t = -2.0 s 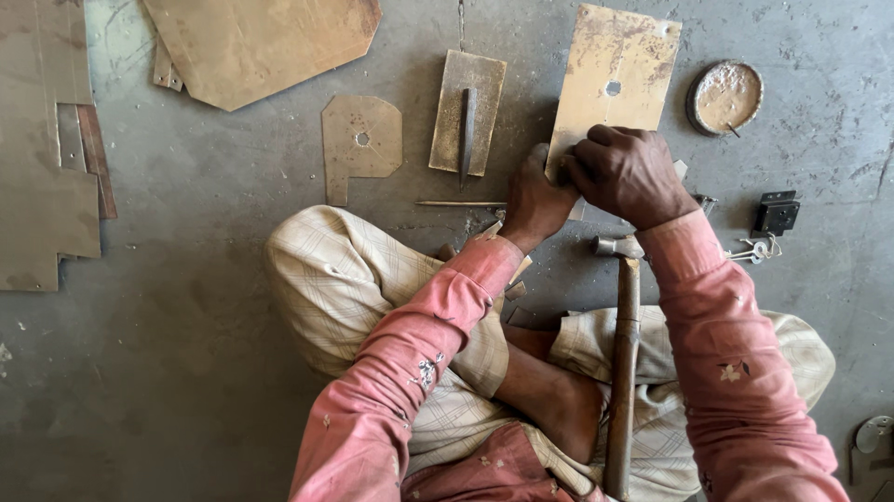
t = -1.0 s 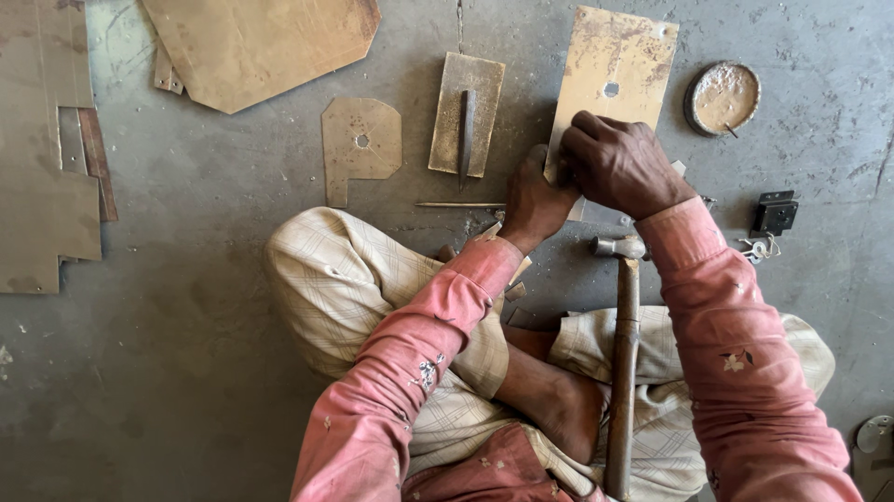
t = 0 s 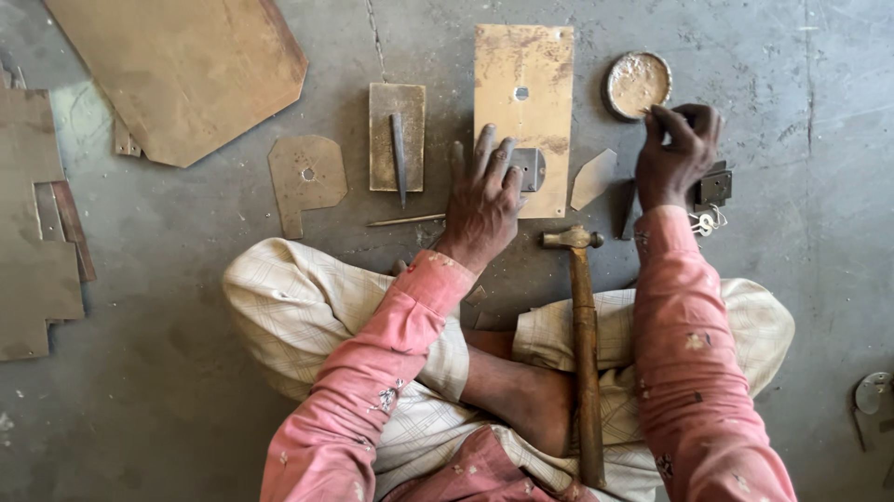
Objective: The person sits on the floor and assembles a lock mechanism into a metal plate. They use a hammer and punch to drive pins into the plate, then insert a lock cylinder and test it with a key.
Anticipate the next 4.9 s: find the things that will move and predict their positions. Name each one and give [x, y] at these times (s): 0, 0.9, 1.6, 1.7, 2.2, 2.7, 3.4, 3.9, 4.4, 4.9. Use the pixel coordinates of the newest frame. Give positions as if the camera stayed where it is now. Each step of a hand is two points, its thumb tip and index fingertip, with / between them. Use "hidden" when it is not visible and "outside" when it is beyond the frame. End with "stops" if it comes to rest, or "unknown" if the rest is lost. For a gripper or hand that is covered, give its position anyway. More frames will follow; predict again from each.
rectangular metal plate with hole: [522, 119] [522, 119] [546, 126] [544, 128] [541, 136] stops
ball-peen hammer with wooden handle: [585, 328] [585, 328] [585, 328] [585, 328] [585, 328] [620, 332] [815, 406] [632, 223] [595, 244] [714, 256]
small black lock case: [525, 170] [349, 202] [337, 208] stops
slim tapered steel punch: [398, 158] [398, 158] [420, 141] [438, 137] [510, 139] [513, 144] [514, 156] [508, 157] [549, 134] [548, 143]
left hand: [519, 189]/[508, 177] [342, 206]/[318, 187] [441, 153]/[419, 145] [464, 150]/[455, 141] [518, 158]/[510, 145] [523, 164]/[510, 148] [523, 179]/[520, 155] [519, 170]/[514, 158] [558, 156]/[558, 126] [554, 164]/[553, 140]
right hand: [650, 119]/[657, 113] [592, 196]/[589, 192] [573, 197]/[576, 195] [572, 201]/[575, 199] [568, 307]/[601, 277] [614, 351]/[622, 305] [660, 342]/[709, 288] [615, 270]/[648, 214] [587, 280]/[612, 224] [680, 321]/[742, 265]

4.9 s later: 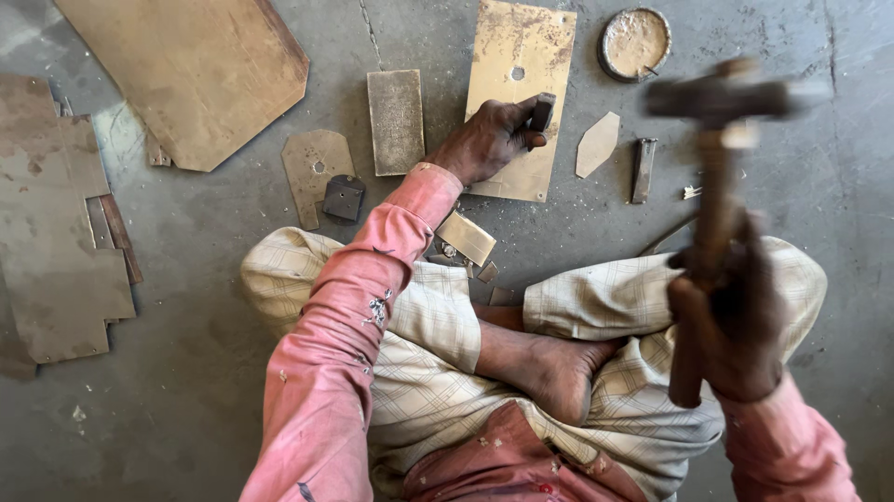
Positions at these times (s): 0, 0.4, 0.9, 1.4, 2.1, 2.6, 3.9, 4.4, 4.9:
ball-peen hammer with wooden handle: [715, 209] [781, 310] [597, 303] [581, 300] [581, 300] [590, 296] [630, 208] [703, 205] [777, 203]
slim tapered steel punch: [539, 117] [542, 133] [415, 116] stops
flat steel chisel with flared head: [643, 170] [643, 170] [643, 170] [638, 153] [496, 156] [491, 122] [489, 125] [505, 131] [507, 134]
left hand: [548, 137]/[545, 114] [550, 154]/[553, 134] [425, 125]/[410, 110] [491, 156]/[465, 156] [501, 163]/[503, 152] [507, 129]/[492, 113] [517, 136]/[497, 114] [518, 137]/[505, 120] [524, 143]/[506, 125]
right hand: [684, 283]/[742, 213] [646, 287]/[673, 219] [591, 300]/[598, 268] [619, 160]/[648, 154] [588, 252]/[594, 232] [587, 328]/[571, 297] [629, 282]/[645, 219] [673, 208]/[686, 186] [686, 250]/[700, 249]

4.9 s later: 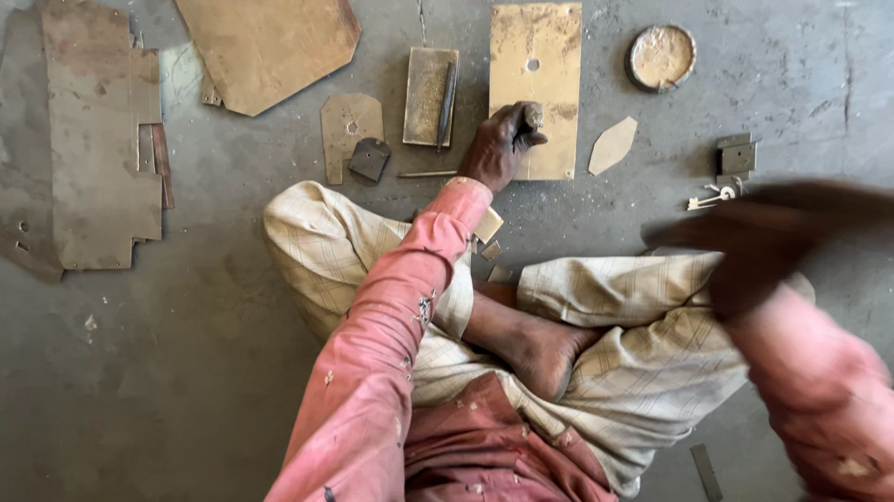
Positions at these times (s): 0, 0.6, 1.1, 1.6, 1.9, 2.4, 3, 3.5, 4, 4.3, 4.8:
ball-peen hammer with wooden handle: [782, 220] [617, 180] [616, 174] [703, 212] [693, 209] [689, 186] [727, 160] [711, 173] [745, 173] [767, 173] [640, 197]
flat steel chisel with flared head: [531, 120] [534, 125] [523, 128] [533, 107] [536, 108] [542, 111] [546, 123] [546, 116] [555, 130] [549, 119] [526, 98]
left hand: [546, 135]/[532, 116] [550, 132]/[534, 115] [542, 125]/[530, 105] [553, 118]/[532, 104] [553, 119]/[534, 106] [561, 129]/[546, 108] [563, 136]/[548, 111] [561, 134]/[546, 115] [562, 145]/[554, 123] [559, 131]/[549, 113] [537, 94]/[534, 84]
right hand: [687, 253]/[701, 253] [662, 235]/[673, 223] [647, 236]/[667, 219] [680, 275]/[703, 270] [674, 272]/[695, 264] [670, 265]/[690, 249] [686, 264]/[708, 252] [676, 258]/[699, 244] [654, 243]/[663, 237] [699, 258]/[729, 257] [636, 261]/[660, 248]

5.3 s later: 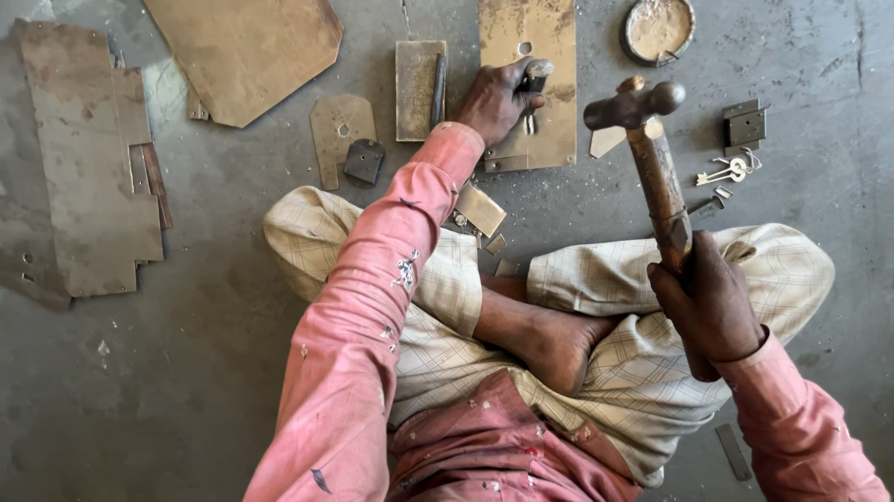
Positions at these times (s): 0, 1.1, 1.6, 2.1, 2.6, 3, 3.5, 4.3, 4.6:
rectangular metal plate with hole: [528, 78] [528, 78] [528, 78] [528, 78] [528, 78] [528, 78] [528, 78] [566, 71] [572, 69]
ball-peen hammer with wooden handle: [665, 202] [798, 109] [626, 145] [690, 151] [759, 141] [842, 130] [639, 134] [622, 85] [636, 77]
flat steel chisel with flared head: [535, 81] [522, 97] [518, 91] [525, 103] [532, 103] [544, 87] [500, 94] [543, 90] [554, 93]
left hand: [540, 99]/[543, 71] [535, 106]/[526, 84] [536, 101]/[536, 92] [535, 109]/[534, 100] [543, 120]/[536, 104] [550, 101]/[547, 79] [522, 87]/[511, 84] [561, 96]/[541, 86] [562, 102]/[552, 88]
right hand: [655, 272]/[678, 258] [703, 216]/[732, 201] [635, 226]/[662, 207] [671, 242]/[702, 239] [651, 238]/[673, 222] [729, 232]/[765, 231] [614, 206]/[638, 195] [584, 156]/[604, 139] [592, 153]/[624, 140]

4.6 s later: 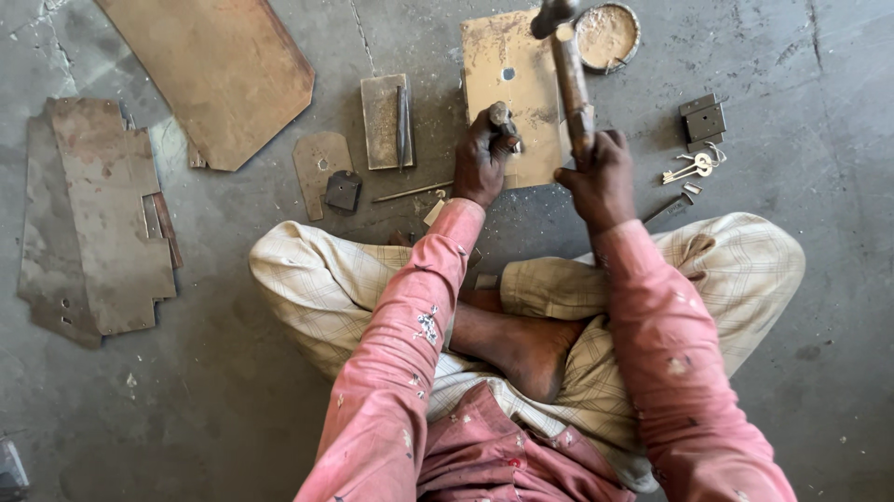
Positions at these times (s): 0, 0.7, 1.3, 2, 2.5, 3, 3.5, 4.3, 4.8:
rectangular metal plate with hole: [517, 99] [513, 105] [529, 111] [487, 133] [520, 164] [522, 161] [498, 132] [519, 66] [535, 66]
ball-peen hammer with wooden handle: [576, 100] [611, 145] [608, 157] [629, 193] [592, 208] [592, 208] [592, 208] [583, 229] [475, 124]
flat steel chisel with flared head: [504, 123] [512, 127] [538, 221] stops
left hand: [518, 128]/[507, 116] [527, 133]/[516, 112] [561, 188]/[545, 157] [409, 173]/[427, 174] [464, 183]/[479, 199] [466, 186]/[480, 193] [427, 163]/[447, 161] [451, 69]/[466, 79] [467, 77]/[474, 90]
right hand: [557, 172]/[583, 158] [609, 223]/[645, 198] [557, 199]/[577, 184] [584, 198]/[617, 181] [488, 199]/[498, 206] [494, 197]/[503, 204] [496, 238]/[494, 220] [601, 256]/[648, 217] [541, 184]/[536, 142]

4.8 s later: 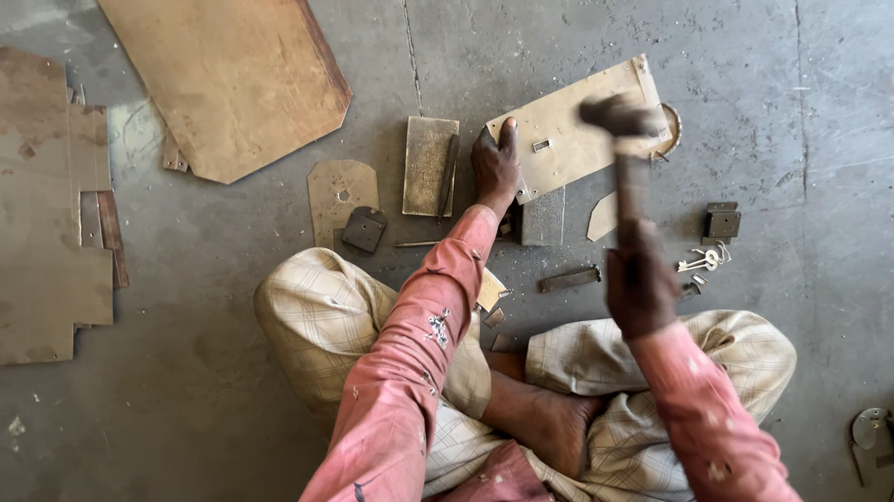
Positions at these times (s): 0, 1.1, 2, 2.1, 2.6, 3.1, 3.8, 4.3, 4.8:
rectangular metal plate with hole: [578, 130] [579, 143] [583, 125] [581, 142] [583, 149] [574, 152] [563, 158] [546, 133] [549, 121]
ball-peen hammer with wooden handle: [630, 202] [608, 203] [600, 209] [600, 214] [591, 203] [616, 247] [682, 318] [653, 261] [625, 238]
left hand: [511, 122]/[506, 135] [513, 126]/[507, 138] [510, 124]/[510, 133] [513, 121]/[508, 127] [515, 134]/[513, 148] [505, 129]/[501, 137] [572, 255]/[551, 225] [517, 179]/[503, 190] [520, 176]/[493, 174]
right hand: [608, 253]/[625, 216] [600, 251]/[614, 217] [600, 254]/[606, 220] [601, 252]/[609, 216] [592, 243]/[595, 209] [623, 277]/[624, 250] [656, 340]/[685, 297] [632, 288]/[654, 254] [626, 265]/[630, 237]

